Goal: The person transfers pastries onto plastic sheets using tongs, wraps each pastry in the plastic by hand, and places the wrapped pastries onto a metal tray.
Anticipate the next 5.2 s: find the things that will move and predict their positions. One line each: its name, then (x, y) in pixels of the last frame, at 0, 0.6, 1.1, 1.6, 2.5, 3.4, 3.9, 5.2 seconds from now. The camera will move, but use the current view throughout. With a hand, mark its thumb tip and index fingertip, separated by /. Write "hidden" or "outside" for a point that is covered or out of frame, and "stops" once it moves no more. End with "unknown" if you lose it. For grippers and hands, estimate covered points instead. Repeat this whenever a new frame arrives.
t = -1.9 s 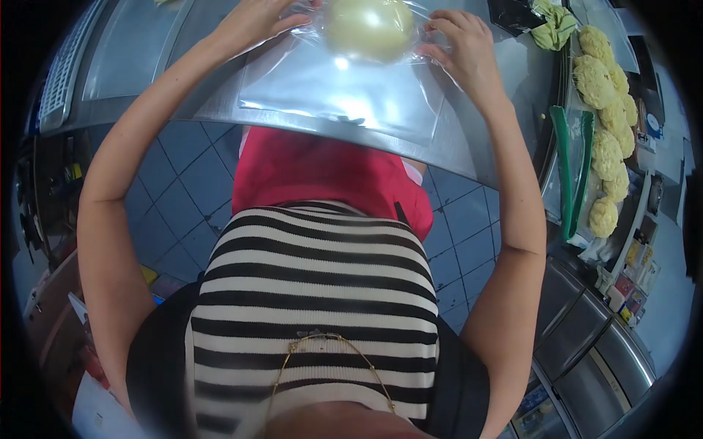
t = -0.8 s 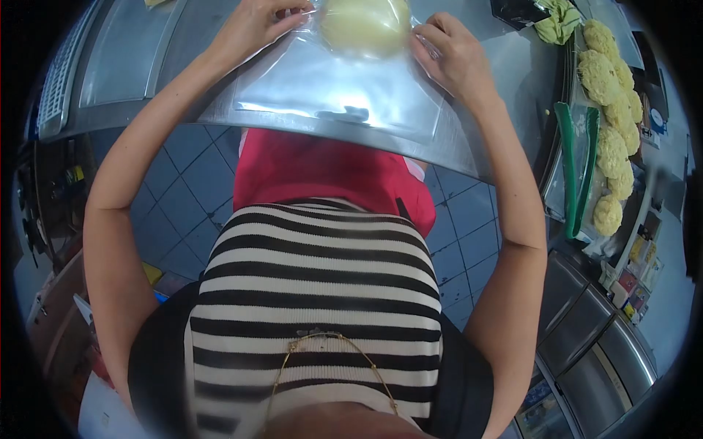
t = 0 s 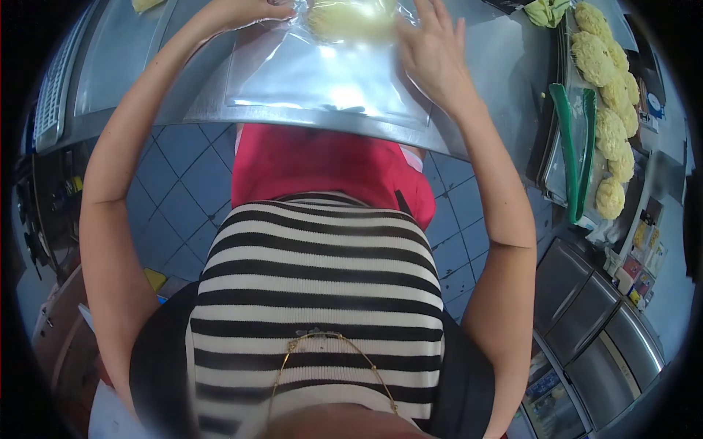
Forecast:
yellow pastry in clear plastic wrap: (351, 16) (353, 13) (346, 16) (336, 20) (360, 28) (333, 25) (337, 29) (348, 40)
left hand: (293, 8)/(285, 3) (291, 23)/(299, 19) (294, 43)/(317, 35) (285, 48)/(312, 30) (303, 49)/(318, 18) outside outside (345, 6)/outside
right hand: (401, 39)/(402, 16) (391, 48)/(397, 14) (399, 35)/(399, 7) (379, 49)/(391, 4) (397, 25)/(374, 17) (353, 62)/outside (357, 67)/(332, 28) (361, 84)/(355, 43)

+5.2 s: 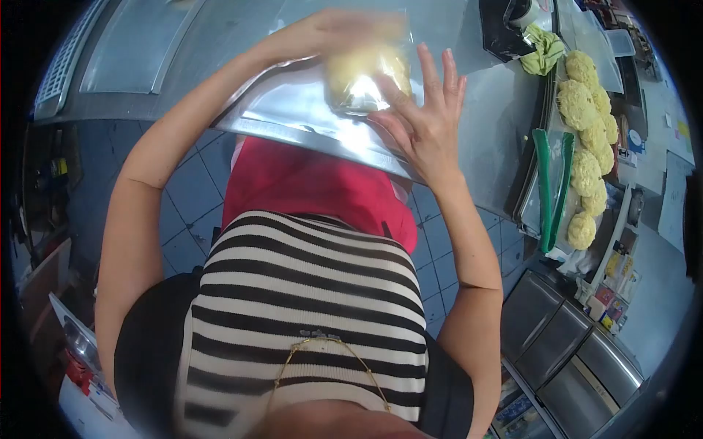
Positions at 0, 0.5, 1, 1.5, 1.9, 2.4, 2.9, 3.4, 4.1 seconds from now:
yellow pastry in clear plastic wrap: (367, 76) (367, 80) (371, 84) (373, 84) (376, 84) (372, 86) (371, 85) (370, 78) (371, 42)
left hand: (370, 43)/(388, 25) (353, 93)/(397, 57) (357, 92)/(394, 70) unknown
right hand: (373, 118)/(374, 81) (379, 113)/(381, 77) (394, 111)/(401, 81) (531, 36)/(531, 36) (542, 47)/(530, 40) (511, 57)/(505, 53) (385, 93)/(418, 50) (381, 119)/(396, 66) (429, 51)/(392, 42)

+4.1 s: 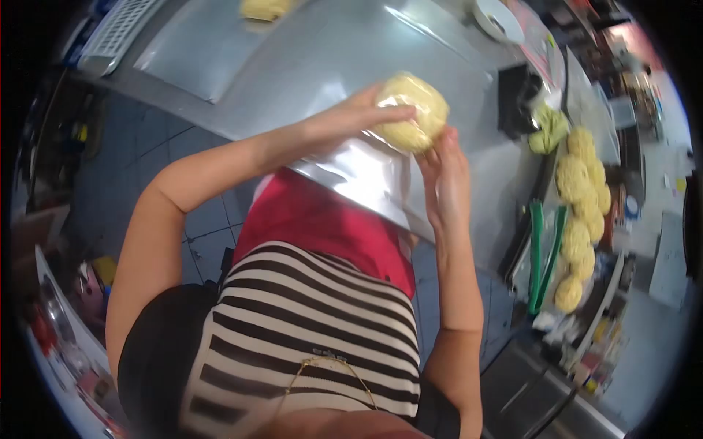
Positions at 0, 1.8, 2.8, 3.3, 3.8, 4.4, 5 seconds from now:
yellow pastry in clear plastic wrap: (409, 113) (242, 32) (233, 35) stops
round yellow pastry: (574, 239) (574, 239) (578, 241) (584, 246) (551, 153) (416, 88) (411, 96)
green plastic tongs: (545, 258) (545, 245) (568, 268) (574, 269) (545, 211) (453, 140) (466, 159)
left hand: (408, 104)/(411, 98) (266, 19)/(275, 5) (330, 52)/(341, 45) (337, 61)/(345, 51) (332, 81)/(352, 54) stops
right hand: (456, 130)/(427, 117) (534, 268)/(560, 266) (557, 287)/(566, 292) (560, 293)/(564, 293) (535, 246)/(557, 229) (459, 167)/(479, 141) (474, 199)/(499, 171)

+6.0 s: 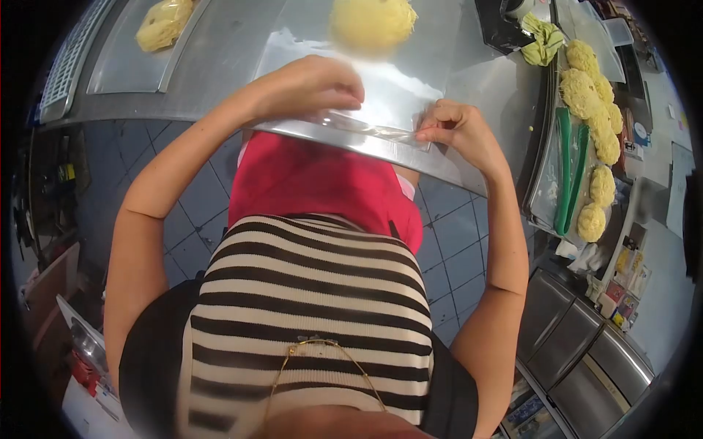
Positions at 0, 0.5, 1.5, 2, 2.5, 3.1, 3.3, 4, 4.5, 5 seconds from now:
clear plastic sheet: (357, 57) (357, 54) (368, 46) (362, 47) (363, 50) (367, 50) (368, 43) (369, 37) (370, 25) (369, 26)
left hand: (353, 100)/(351, 98) (360, 102)/(353, 101) (363, 86)/(362, 89) (363, 91)/(359, 93) (364, 90)/(359, 94) (358, 109)/(364, 102) (357, 112)/(358, 108) (374, 99)/(368, 96) outside outside
right hand: (422, 141)/(427, 133) (464, 100)/(463, 107) (480, 94)/(470, 109) (364, 152)/(349, 127) (370, 150)/(366, 128) (470, 48)/(450, 50) (444, 3)/outside outside (476, 22)/(474, 13) (449, 13)/outside

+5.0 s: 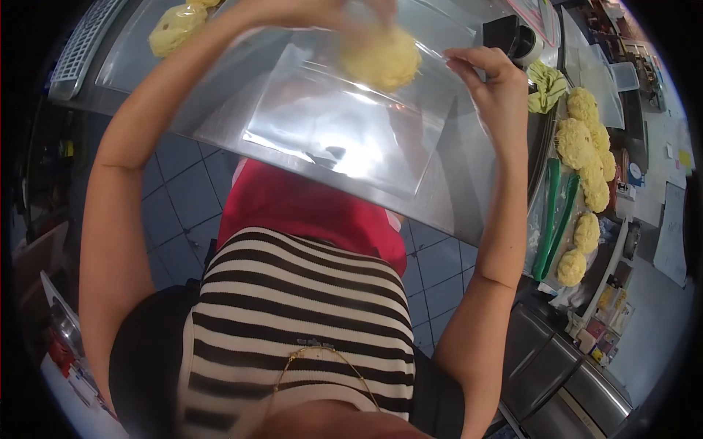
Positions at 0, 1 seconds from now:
left hand: (383, 39)/(390, 29) (303, 10)/(300, 9)
right hand: (454, 65)/(452, 48) (470, 77)/(476, 67)

